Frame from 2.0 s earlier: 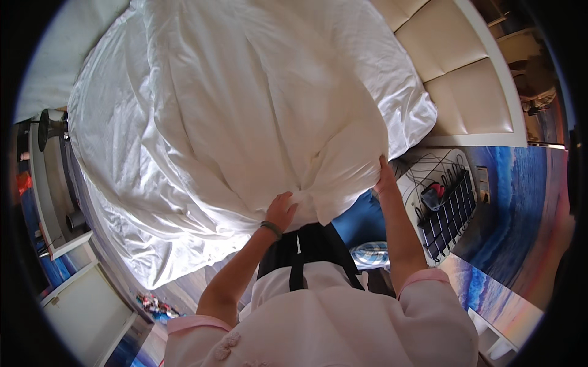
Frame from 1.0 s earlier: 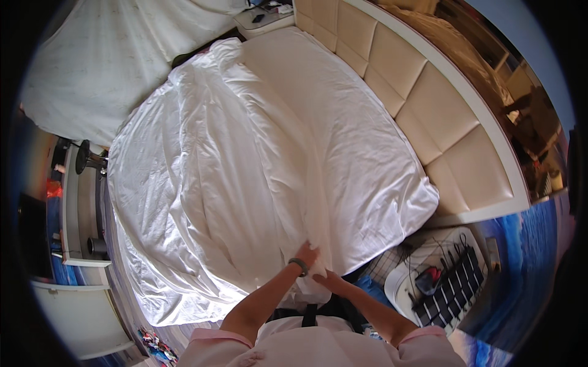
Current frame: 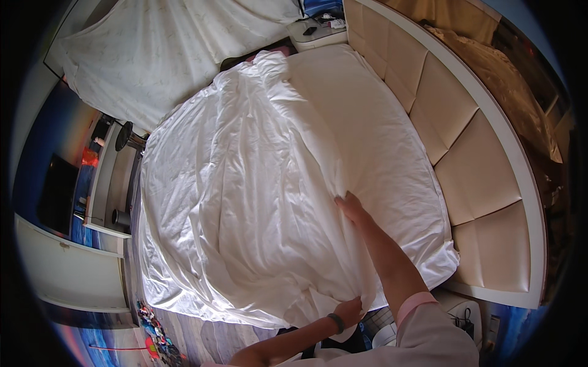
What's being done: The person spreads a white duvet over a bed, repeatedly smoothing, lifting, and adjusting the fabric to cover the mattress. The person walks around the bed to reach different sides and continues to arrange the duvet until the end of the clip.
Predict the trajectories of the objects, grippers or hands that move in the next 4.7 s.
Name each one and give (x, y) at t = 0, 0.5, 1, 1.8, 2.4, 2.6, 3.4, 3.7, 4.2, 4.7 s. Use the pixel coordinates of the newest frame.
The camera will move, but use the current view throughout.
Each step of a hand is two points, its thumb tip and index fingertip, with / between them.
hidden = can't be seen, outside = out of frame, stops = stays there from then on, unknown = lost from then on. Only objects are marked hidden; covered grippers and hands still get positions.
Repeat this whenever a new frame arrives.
white duvet: (266, 188) (294, 190) (297, 212) (291, 234) (290, 222) (299, 224) (326, 222) (307, 209) (282, 221) (272, 229)
left hand: (365, 310)/(364, 301) (385, 303)/(388, 288) (322, 312)/(316, 309) (308, 331)/(307, 332) (317, 341)/(318, 339) (315, 344)/(315, 342) (348, 246)/(359, 237) (338, 239)/(342, 223) (240, 269)/(223, 263) (229, 280)/(218, 283)
right hand: (334, 197)/(341, 195) (431, 198)/(429, 199) (353, 280)/(354, 271) (315, 279)/(323, 279) (326, 280)/(331, 282) (337, 280)/(339, 282) (370, 285)/(366, 278) (365, 295)/(363, 296) (404, 278)/(401, 280) (441, 252)/(442, 252)

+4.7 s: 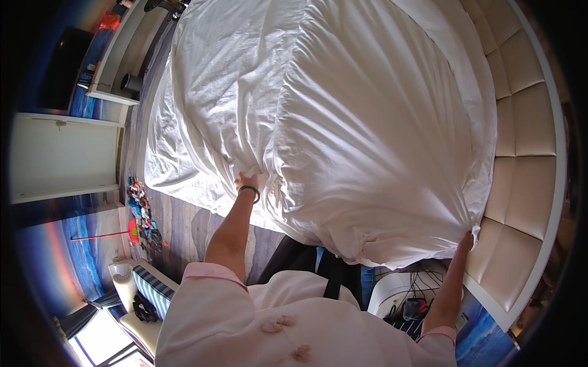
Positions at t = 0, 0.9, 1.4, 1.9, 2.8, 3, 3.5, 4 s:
white duvet: (335, 128) (299, 136) (292, 127) (294, 113) (308, 84) (321, 91) (313, 101) (311, 95)
left hand: (258, 174)/(241, 174) (199, 208)/(202, 196) (196, 209)/(202, 196) (202, 211)/(204, 201) (205, 203)/(199, 202) (243, 188)/(224, 175) (296, 207)/(288, 190) (274, 215)/(269, 200)
right hand: (467, 229)/(465, 229) (281, 199)/(297, 188) (271, 169)/(290, 162) (320, 165)/(331, 163) (323, 188)/(329, 187) (354, 205)/(363, 196) (366, 215)/(369, 205) (300, 175)/(317, 165)

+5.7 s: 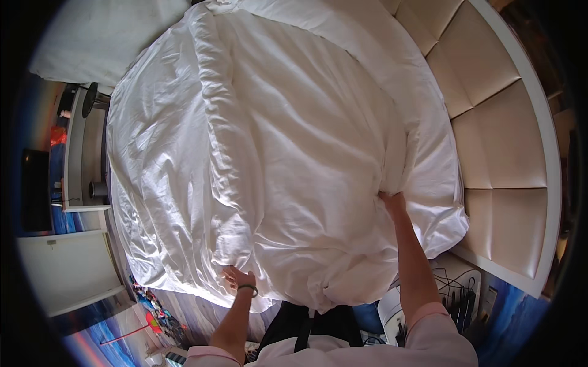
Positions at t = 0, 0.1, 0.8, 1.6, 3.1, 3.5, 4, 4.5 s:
white duvet: (276, 156) (276, 155) (242, 159) (303, 152) (213, 192) (188, 198) (211, 196) (206, 202)
left hand: (248, 273)/(230, 266) (254, 273)/(234, 263) (348, 222)/(339, 206) (445, 196)/(441, 195) (215, 280)/(219, 276) (173, 257)/(177, 253) (240, 255)/(245, 254) (228, 281)/(231, 284)
right hand: (383, 193)/(394, 186) (381, 194)/(388, 192) (350, 196)/(343, 195) (443, 168)/(437, 160) (256, 288)/(256, 267) (270, 263)/(265, 248) (259, 240)/(265, 229) (301, 190)/(298, 174)

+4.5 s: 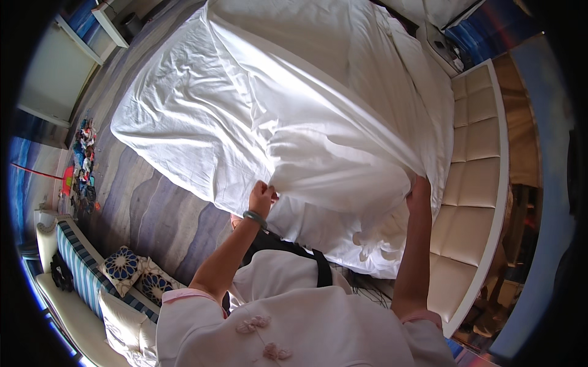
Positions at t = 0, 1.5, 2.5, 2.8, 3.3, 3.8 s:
white duvet: (349, 124) (364, 114) (375, 136) (376, 147) (365, 131) (354, 145)
left hand: (274, 186)/(273, 191) (404, 202)/(410, 197) (346, 196)/(350, 190) (315, 195)/(314, 193) (248, 159)/(250, 157) (296, 164)/(294, 161)
right hand: (417, 165)/(411, 158) (385, 155)/(396, 129) (420, 168)/(421, 160) (405, 176)/(408, 166) (390, 180)/(395, 169) (335, 175)/(341, 163)

